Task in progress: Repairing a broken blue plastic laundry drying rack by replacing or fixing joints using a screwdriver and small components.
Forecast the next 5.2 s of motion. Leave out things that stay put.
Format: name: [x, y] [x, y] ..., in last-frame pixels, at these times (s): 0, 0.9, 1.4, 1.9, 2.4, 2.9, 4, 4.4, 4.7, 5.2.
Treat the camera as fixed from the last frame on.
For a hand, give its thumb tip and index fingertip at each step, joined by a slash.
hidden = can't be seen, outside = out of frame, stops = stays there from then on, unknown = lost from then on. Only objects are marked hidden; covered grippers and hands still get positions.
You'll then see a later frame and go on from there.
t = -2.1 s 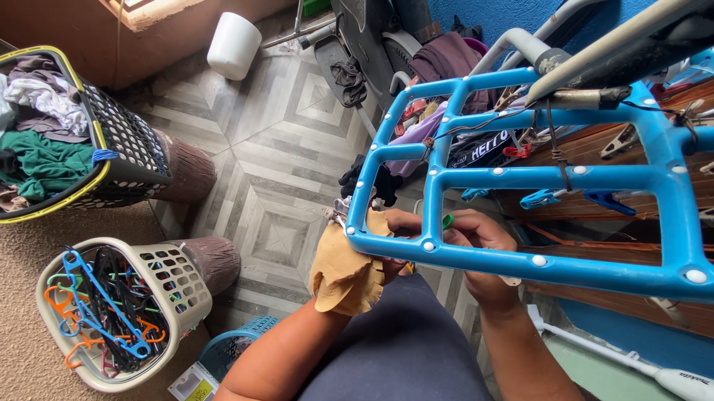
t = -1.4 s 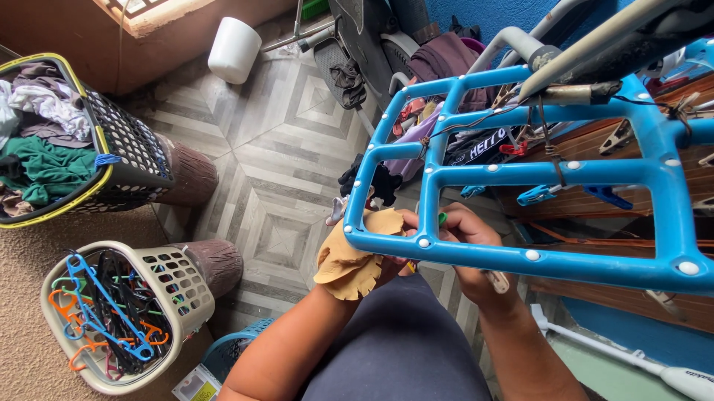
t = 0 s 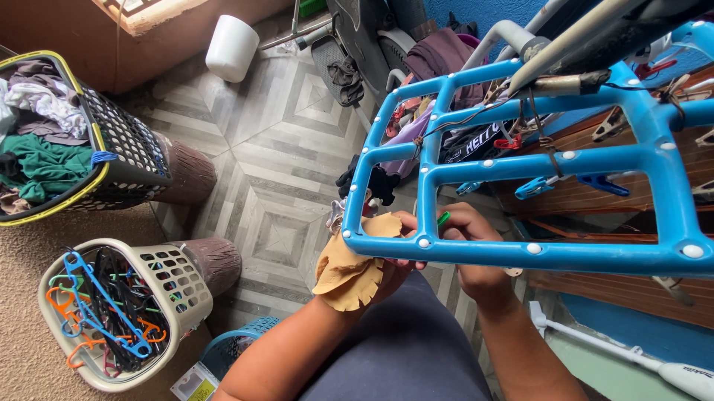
tan cloth: [351, 267] [350, 270] [352, 260] [354, 259] [351, 262] [350, 257] [368, 252] [361, 259] [360, 265] [368, 269]
green clothespin: [443, 219] [443, 221] [443, 218] [443, 218] [446, 219] [445, 217] [439, 220] [416, 210] [414, 209] [418, 217]
left hand: [412, 253]/[421, 238] [416, 246]/[428, 228] [426, 244]/[426, 230] [434, 242]/[428, 230] [411, 255]/[429, 236] [427, 242]/[431, 234] [435, 255]/[447, 212] [420, 234]/[423, 213] [417, 239]/[414, 218] [422, 237]/[428, 217]
right hand: [446, 231]/[437, 223] [428, 243]/[428, 231] [431, 245]/[433, 234] [437, 249]/[436, 227] [450, 233]/[434, 237] [463, 228]/[433, 232] [425, 243]/[431, 231] [443, 223]/[444, 202] [406, 214]/[413, 204] [423, 203]/[426, 192]

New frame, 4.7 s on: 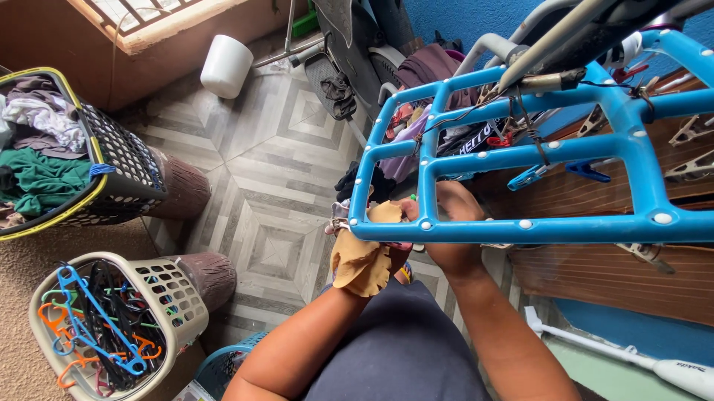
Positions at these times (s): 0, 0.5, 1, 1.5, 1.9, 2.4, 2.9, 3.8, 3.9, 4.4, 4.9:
tan cloth: [363, 254] [369, 258] [373, 254] [403, 235] stops
beige clothespin: hidden hidden hidden hidden hidden hidden [356, 222] [361, 236] stops
left hand: [415, 232]/[412, 212] [420, 230]/[425, 211] [404, 255]/[408, 232] [385, 262]/[380, 244] [347, 325]/[376, 277] [346, 347]/[355, 288] [354, 241]/[320, 209] [359, 248]/[358, 232] stops
right hand: [405, 205]/[411, 196] [421, 196]/[423, 186] [446, 217]/[441, 223] [412, 246]/[415, 233] [403, 316]/[390, 285] [375, 344]/[354, 308] [364, 238]/[363, 216] [361, 245]/[361, 242] [364, 246]/[364, 242] [370, 247]/[369, 247] [363, 249]/[361, 246]

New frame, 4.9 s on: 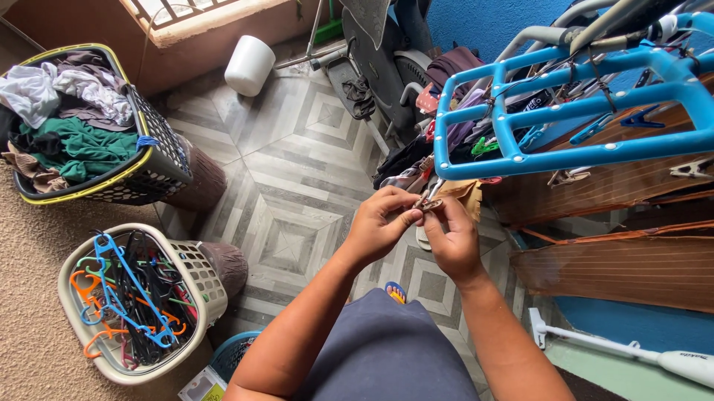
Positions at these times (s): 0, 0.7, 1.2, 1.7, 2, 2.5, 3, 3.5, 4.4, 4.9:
beige clothespin: [427, 204] [432, 205] [428, 208] [413, 210] [399, 208] [428, 213] [426, 215] [426, 214] [411, 210] [411, 212]
left hand: [419, 214]/[423, 200] [413, 215]/[425, 199] [405, 217]/[420, 203] [403, 221]/[416, 205] [400, 223]/[411, 200] [434, 214]/[433, 210] [428, 216]/[431, 213] [426, 214]/[428, 213] stops
right hand: [426, 213]/[423, 210] [425, 217]/[419, 216] [426, 217]/[431, 210] [427, 217]/[429, 204] [432, 223]/[429, 211] [434, 223]/[434, 211] [433, 225]/[438, 214] [434, 230]/[439, 210] [438, 234]/[440, 218] [444, 223]/[448, 219]

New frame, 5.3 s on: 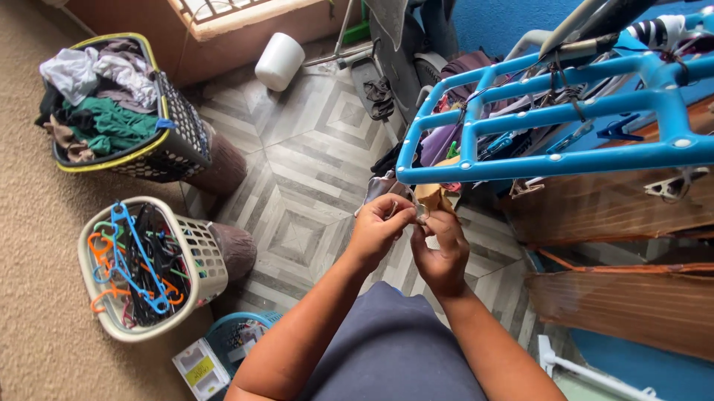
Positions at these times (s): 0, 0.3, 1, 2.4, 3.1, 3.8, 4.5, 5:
beige clothespin: [393, 209] [381, 210] [336, 312] hidden hidden hidden hidden hidden
small metal spring ring: [422, 219] [422, 247] hidden outside outside stops
left hand: [411, 211]/[412, 212] [397, 207]/[400, 204] [337, 309]/[343, 301] outside outside outside outside outside
right hand: [418, 226]/[425, 218] [421, 244]/[424, 235] [352, 322]/[344, 310] outside outside outside outside outside

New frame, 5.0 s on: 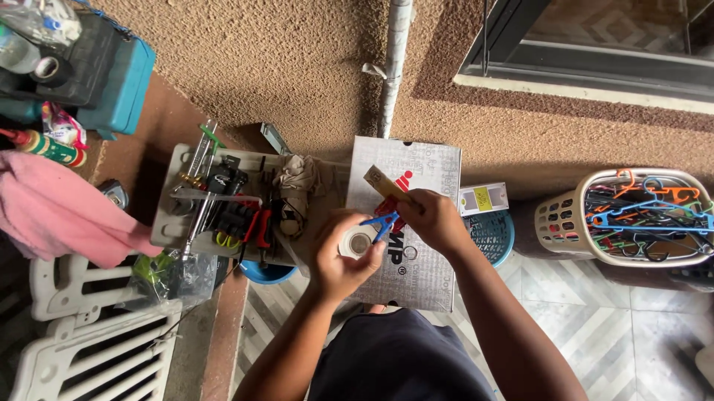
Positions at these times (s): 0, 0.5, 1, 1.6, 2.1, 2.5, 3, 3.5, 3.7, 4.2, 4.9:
card pack of red clothespins: [388, 194] [397, 179] stops
blue clothespin: [382, 225] [415, 236] [421, 245] [422, 240] [422, 238] [422, 245] [421, 249] [424, 250] stops
left hand: [380, 241]/[363, 217] [413, 249]/[404, 227] [426, 254]/[428, 237] [423, 251]/[427, 238] [422, 248]/[424, 232] [425, 256]/[426, 238] [421, 258]/[423, 245] [424, 260]/[426, 248] [425, 260]/[427, 248] [426, 260]/[429, 247] [432, 260]/[436, 246]
right hand: [401, 207]/[405, 199] [431, 243]/[426, 235] [435, 254]/[436, 243] [434, 251]/[440, 243] [434, 250]/[436, 238] [430, 259]/[433, 249] [425, 264]/[436, 258] [428, 267]/[435, 258] [430, 267]/[436, 258] [433, 269]/[438, 260] [440, 265]/[443, 255]

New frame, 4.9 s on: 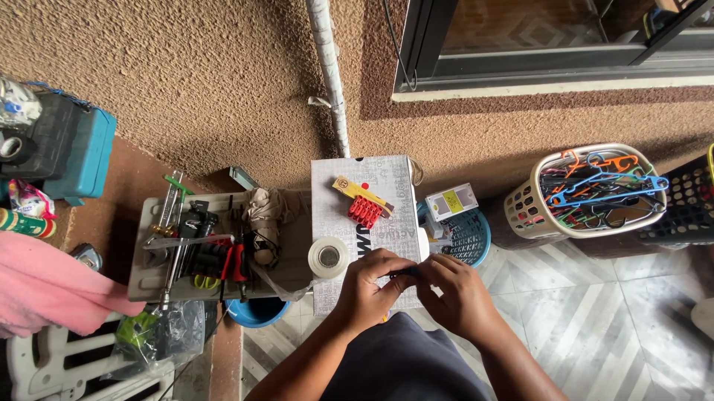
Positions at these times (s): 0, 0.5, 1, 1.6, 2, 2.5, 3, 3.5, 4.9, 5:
blue clothespin: [406, 271] [411, 270] [420, 264] [411, 308] [336, 351] [262, 321] [256, 316] [254, 311] [417, 273] [418, 273]
red and black screwdriver: [239, 260] [239, 260] [239, 260] [239, 260] [239, 260] [239, 260] [285, 277] [254, 290] [509, 256] [507, 260]
left hand: [411, 279]/[413, 265] [413, 279]/[418, 265] [421, 274]/[418, 261] [404, 321]/[409, 295] [323, 354]/[329, 340] [256, 318]/[261, 308] [253, 314]/[260, 307] [248, 306]/[259, 303] [415, 259]/[423, 269] [416, 258]/[425, 267]
right hand: [420, 284]/[421, 274] [422, 284]/[427, 274] [409, 289]/[422, 262] [407, 324]/[407, 300] [341, 367]/[334, 356] [329, 303]/[340, 293] [329, 294]/[347, 273] [345, 329]/[343, 302] [454, 304]/[452, 278] [452, 306]/[449, 280]

